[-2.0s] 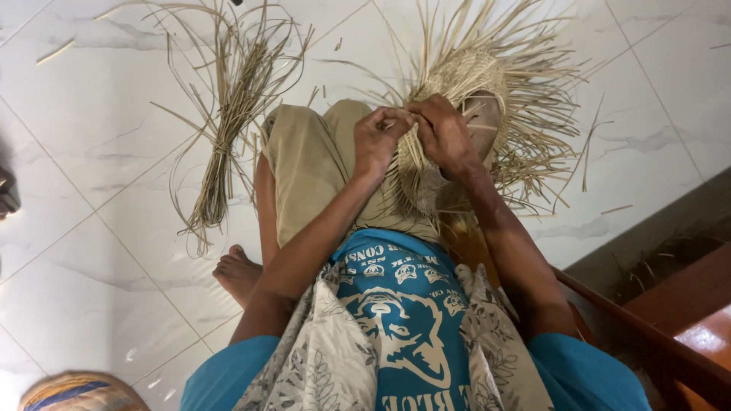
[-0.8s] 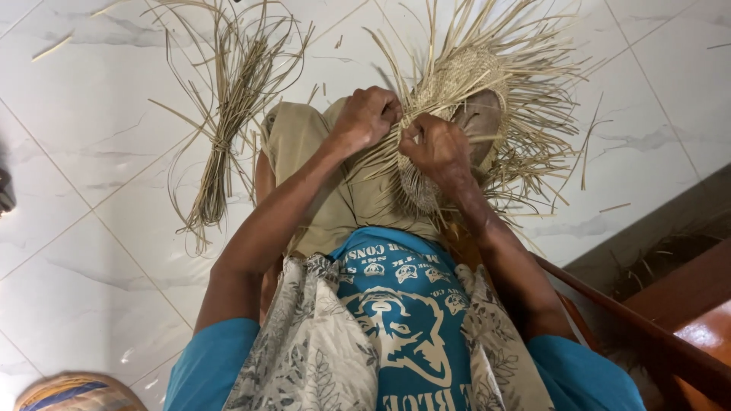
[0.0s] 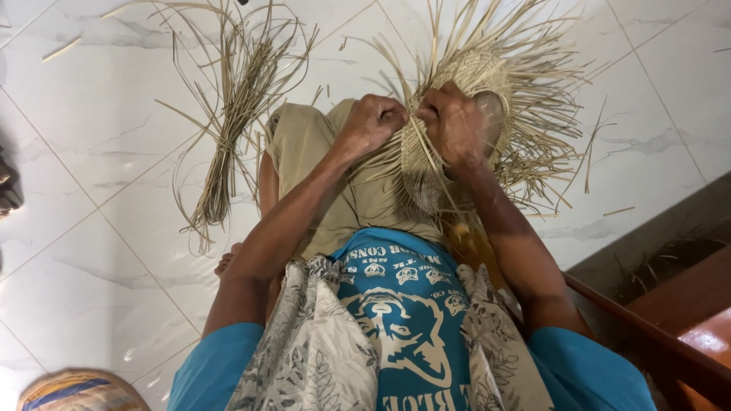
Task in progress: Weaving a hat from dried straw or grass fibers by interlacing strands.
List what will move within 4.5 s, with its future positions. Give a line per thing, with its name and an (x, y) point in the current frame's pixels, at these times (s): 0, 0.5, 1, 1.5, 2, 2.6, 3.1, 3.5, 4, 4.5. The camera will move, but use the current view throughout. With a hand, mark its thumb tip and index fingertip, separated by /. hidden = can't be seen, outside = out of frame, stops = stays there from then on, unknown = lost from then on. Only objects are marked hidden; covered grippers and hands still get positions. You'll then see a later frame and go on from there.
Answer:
left hand: (399, 119)/(407, 118) (396, 118)/(405, 121) (399, 118)/(401, 120) (402, 114)/(405, 113) (408, 121)/(405, 123) (411, 110)/(407, 117) (412, 111)/(411, 106) (413, 112)/(407, 109) (407, 105)/(407, 110) (387, 115)/(396, 116)
right hand: (423, 102)/(431, 107) (410, 115)/(413, 109) (413, 108)/(413, 110) (414, 125)/(413, 127) (416, 97)/(423, 96) (423, 137)/(416, 138) (417, 114)/(410, 101) (429, 110)/(422, 98) (423, 116)/(419, 98) (405, 117)/(413, 128)

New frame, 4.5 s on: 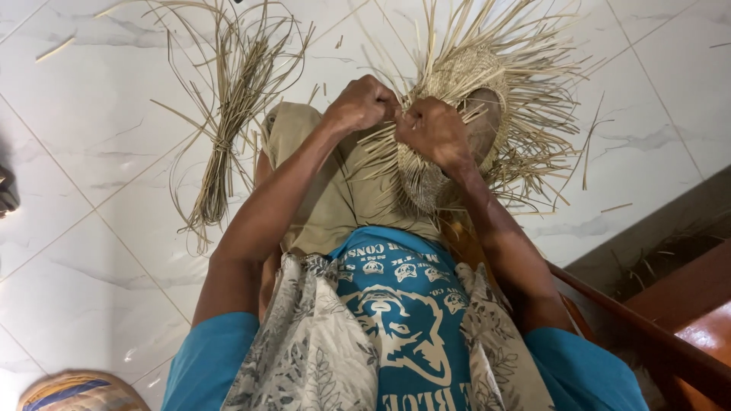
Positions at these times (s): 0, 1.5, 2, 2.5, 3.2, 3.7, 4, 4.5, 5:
left hand: (386, 115)/(395, 116) (404, 115)/(408, 115) (405, 110)/(407, 112) (409, 116)/(405, 120) (410, 116)/(410, 114) (411, 104)/(409, 115) (412, 111)/(407, 110) (418, 121)/(418, 110) (401, 110)/(406, 109)
right hand: (404, 116)/(412, 128) (408, 99)/(409, 99) (420, 119)/(417, 122) (424, 89)/(423, 93) (415, 104)/(417, 99) (420, 133)/(419, 133) (437, 116)/(421, 112) (416, 116)/(413, 105) (400, 124)/(391, 116)

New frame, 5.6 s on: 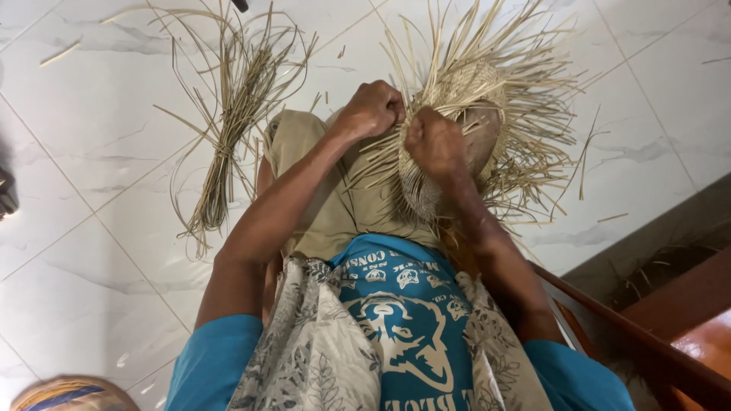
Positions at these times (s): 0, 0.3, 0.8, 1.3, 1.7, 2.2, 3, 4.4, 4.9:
left hand: (394, 119)/(400, 125) (409, 121)/(411, 122) (402, 115)/(411, 119) (405, 112)/(407, 113) (406, 106)/(408, 107) (409, 110)/(410, 110) (412, 105)/(408, 110) (399, 107)/(403, 110) (407, 110)/(404, 111)
right hand: (411, 131)/(417, 130) (433, 112)/(437, 113) (413, 114)/(415, 106) (418, 87)/(414, 94) (423, 105)/(418, 104) (417, 110)/(419, 110) (428, 128)/(418, 129) (443, 89)/(446, 93) (429, 99)/(434, 103)

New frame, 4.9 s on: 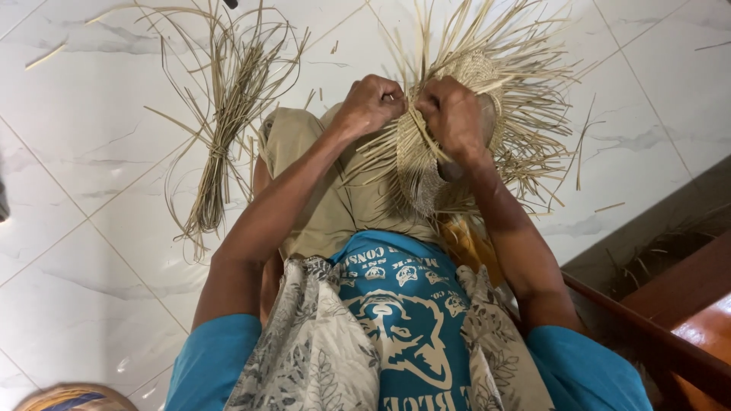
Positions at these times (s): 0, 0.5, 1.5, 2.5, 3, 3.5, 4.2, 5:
left hand: (403, 109)/(400, 109) (396, 106)/(407, 109) (408, 109)/(406, 102) (407, 103)/(407, 105) (407, 103)/(407, 105) (405, 103)/(400, 104) (412, 76)/(410, 81) (384, 104)/(398, 104)
right hand: (424, 97)/(430, 101) (414, 102)/(413, 102) (421, 99)/(419, 98) (424, 95)/(416, 101) (415, 95)/(421, 90) (420, 115)/(413, 115) (422, 109)/(418, 102) (419, 119)/(416, 110)

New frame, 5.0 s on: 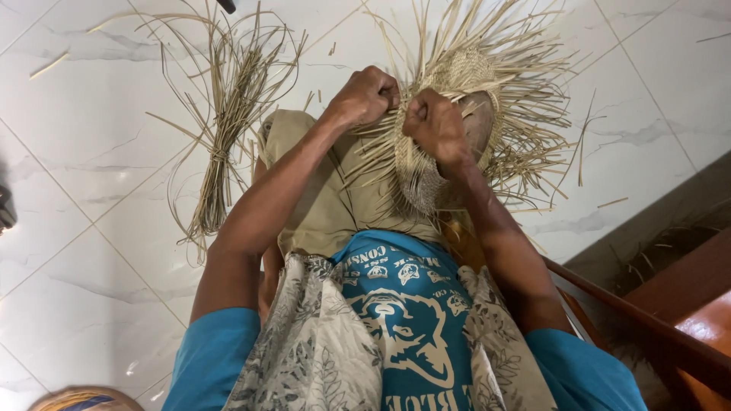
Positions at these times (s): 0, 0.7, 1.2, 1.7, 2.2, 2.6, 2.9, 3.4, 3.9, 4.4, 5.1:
left hand: (382, 107)/(395, 107) (392, 107)/(396, 111) (395, 105)/(392, 114) (398, 102)/(397, 107) (397, 104)/(401, 104) (403, 101)/(399, 109) (398, 105)/(402, 101) (403, 110)/(401, 103) (403, 104)/(403, 101) (403, 103)/(403, 106) (408, 107)/(404, 103)
right hand: (416, 122)/(413, 113) (415, 105)/(419, 96) (411, 98)/(406, 90) (408, 95)/(408, 101) (418, 94)/(412, 98) (416, 88)/(412, 94) (421, 96)/(413, 92) (420, 95)/(418, 94) (412, 102)/(414, 106) (424, 75)/(417, 84) (419, 121)/(410, 118)

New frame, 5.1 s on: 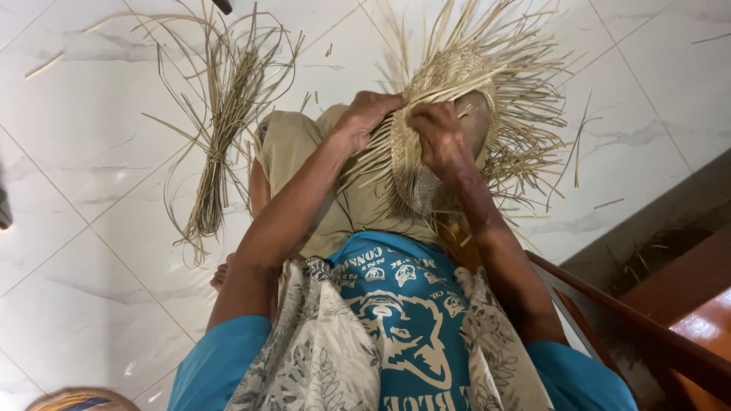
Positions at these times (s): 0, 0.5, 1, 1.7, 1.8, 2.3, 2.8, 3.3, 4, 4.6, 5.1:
left hand: (405, 104)/(402, 100) (410, 100)/(408, 86) (401, 101)/(396, 98) (402, 101)/(399, 104) (401, 102)/(400, 100) (394, 101)/(398, 100) (395, 100)/(399, 102) (399, 102)/(405, 105) (404, 105)/(407, 104) (408, 115)/(402, 131) (401, 130)/(392, 136)
right hand: (417, 118)/(408, 116) (415, 98)/(406, 88) (413, 116)/(407, 116) (411, 86)/(421, 98) (417, 85)/(427, 99) (408, 93)/(409, 98) (409, 82)/(406, 80) (418, 103)/(412, 106) (416, 108)/(419, 101) (414, 160)/(410, 150) (431, 164)/(423, 149)

